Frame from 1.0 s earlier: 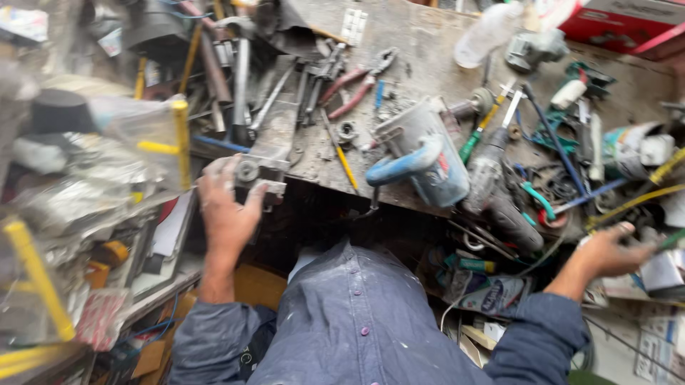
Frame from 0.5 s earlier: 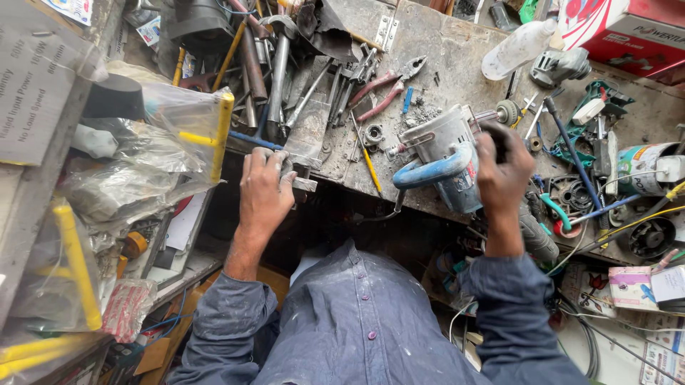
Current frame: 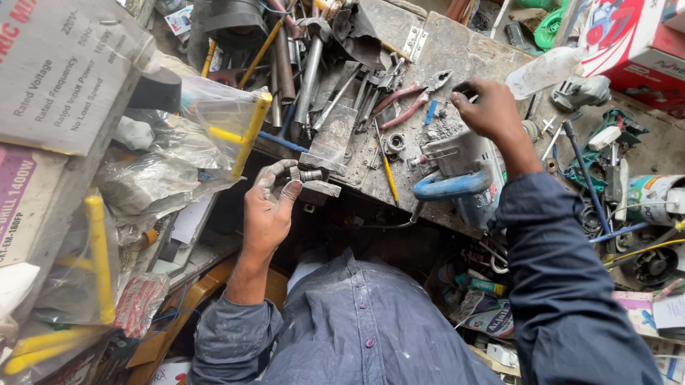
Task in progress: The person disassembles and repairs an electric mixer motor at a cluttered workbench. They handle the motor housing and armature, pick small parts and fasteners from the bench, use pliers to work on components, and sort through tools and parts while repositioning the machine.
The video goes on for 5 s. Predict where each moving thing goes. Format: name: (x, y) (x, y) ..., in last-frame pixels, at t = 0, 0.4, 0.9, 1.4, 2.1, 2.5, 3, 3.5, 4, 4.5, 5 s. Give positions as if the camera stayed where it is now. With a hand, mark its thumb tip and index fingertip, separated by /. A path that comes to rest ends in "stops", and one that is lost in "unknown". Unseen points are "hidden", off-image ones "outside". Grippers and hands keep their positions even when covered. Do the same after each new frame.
small metal gear shaft: (306, 174) (301, 180) (314, 175) (337, 177) (294, 189) (303, 203) (298, 206) (297, 202) (321, 196) hidden hidden
dark metal bearing puller: (368, 96) (368, 96) (368, 96) (368, 96) (368, 96) (368, 96) (368, 96) (373, 87) (386, 112) (388, 156) (412, 178)
left hand: (302, 181)/(295, 162) (291, 187)/(293, 174) (302, 178)/(309, 166) (334, 188)/(332, 165) (295, 206)/(281, 184) (294, 201)/(290, 185) (295, 202)/(299, 192) (303, 197)/(309, 191) (321, 186)/(331, 182) (407, 203)/(409, 161) (398, 200)/(394, 183)
right hand: (453, 96)/(457, 91) (424, 107)/(436, 97) (437, 106)/(448, 95) (388, 182)/(396, 175) (385, 181)/(391, 160) (376, 175)/(388, 162) (367, 104)/(377, 109) (357, 94)/(385, 93) (392, 102)/(388, 107) (393, 182)/(405, 148) (440, 161)/(454, 177)

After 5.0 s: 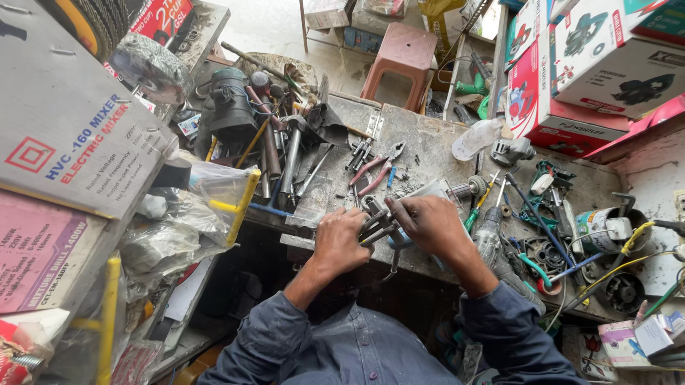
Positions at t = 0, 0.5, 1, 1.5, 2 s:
right hand: (392, 206)/(408, 219) (390, 212)/(398, 212) (387, 223)/(391, 216) (393, 230)/(393, 210) (397, 218)/(400, 215)

